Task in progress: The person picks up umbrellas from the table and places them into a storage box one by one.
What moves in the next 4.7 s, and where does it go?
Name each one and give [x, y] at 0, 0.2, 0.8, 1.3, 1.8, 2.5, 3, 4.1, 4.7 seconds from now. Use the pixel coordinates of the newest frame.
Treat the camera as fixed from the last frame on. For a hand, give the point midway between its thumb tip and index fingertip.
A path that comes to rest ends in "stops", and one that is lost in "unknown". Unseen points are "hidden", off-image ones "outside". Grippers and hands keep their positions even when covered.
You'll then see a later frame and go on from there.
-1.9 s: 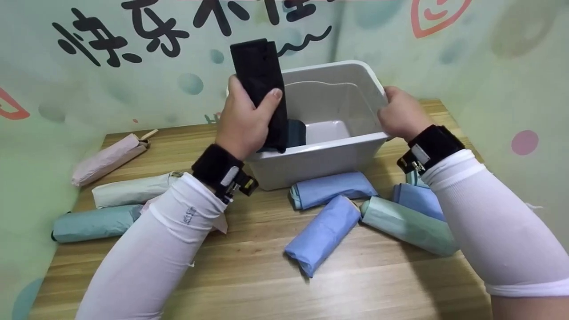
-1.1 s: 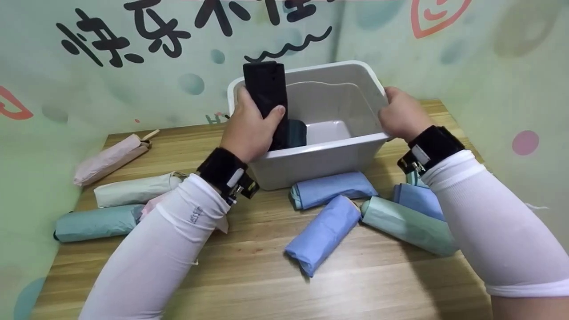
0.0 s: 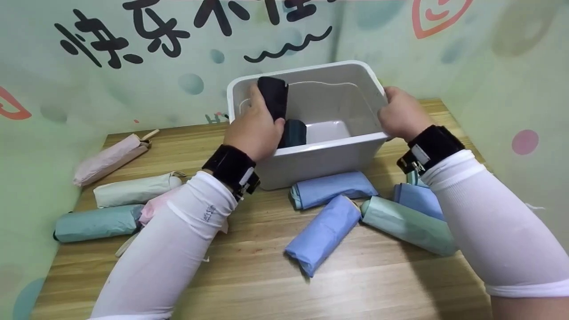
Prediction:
black folded umbrella: [274, 105] [281, 117] [346, 134] stops
left hand: [266, 93] [261, 97] [273, 104] [277, 101] [249, 108] [132, 144] [115, 188] unknown

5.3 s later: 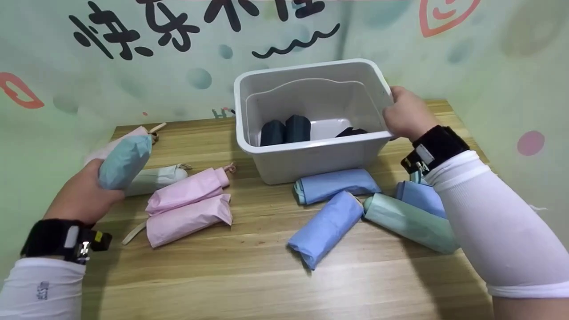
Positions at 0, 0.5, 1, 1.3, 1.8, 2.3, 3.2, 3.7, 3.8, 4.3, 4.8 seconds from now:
teal folded umbrella: [118, 169] [163, 139] [231, 113] [264, 106] [299, 111] [301, 116] [299, 116] [304, 123] [307, 124] [324, 123] [324, 123]
left hand: [117, 173] [162, 137] [217, 109] [245, 100] [275, 96] [282, 102] [281, 102] [280, 106] [282, 104] [284, 103] [266, 101]

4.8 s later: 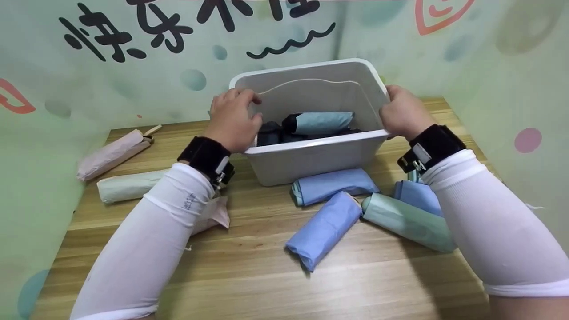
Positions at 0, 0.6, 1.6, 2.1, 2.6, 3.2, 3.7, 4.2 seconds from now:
white folded umbrella: [135, 186] [135, 186] [135, 186] [135, 186] [135, 186] [135, 186] [151, 185] [146, 181]
left hand: [260, 102] [226, 104] [170, 130] [149, 141] [141, 150] [142, 153] [146, 159] [152, 172]

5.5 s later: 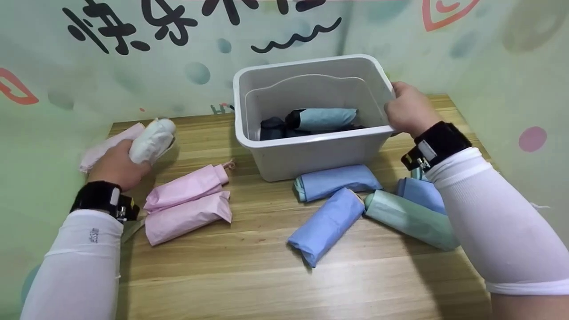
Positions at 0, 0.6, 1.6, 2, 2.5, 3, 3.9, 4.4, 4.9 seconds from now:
white folded umbrella: [148, 148] [165, 108] [268, 79] [275, 79] [278, 82] [280, 89] [285, 106] [280, 123] [280, 123]
left hand: [143, 147] [165, 111] [262, 72] [269, 71] [274, 74] [283, 88] [283, 95] stops

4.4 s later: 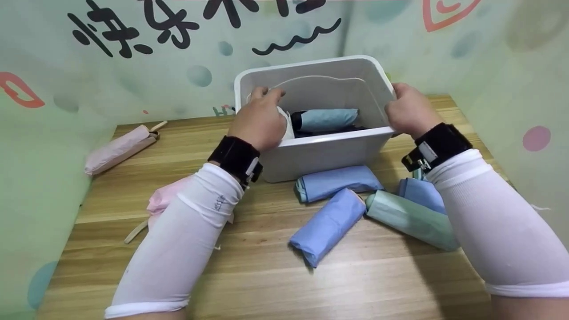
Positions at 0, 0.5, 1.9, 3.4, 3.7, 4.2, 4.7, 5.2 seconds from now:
pale pink umbrella with black lining: [121, 148] [121, 148] [121, 148] [128, 148] [130, 149] [129, 152] [137, 156] [141, 156]
left hand: [278, 96] [283, 97] [167, 128] [116, 152] [117, 154] [118, 160] [122, 167] [131, 163]

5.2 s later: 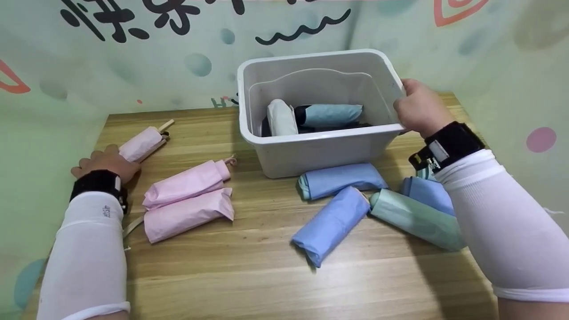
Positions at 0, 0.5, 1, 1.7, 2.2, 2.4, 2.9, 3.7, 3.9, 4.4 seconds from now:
pale pink umbrella with black lining: [135, 148] [143, 148] [135, 129] [169, 92] [223, 82] [240, 84] [271, 80] [289, 89] [293, 91] [298, 101]
left hand: [123, 155] [132, 150] [129, 133] [159, 89] [208, 76] [224, 76] [249, 64] [274, 65] [279, 68] [286, 73]

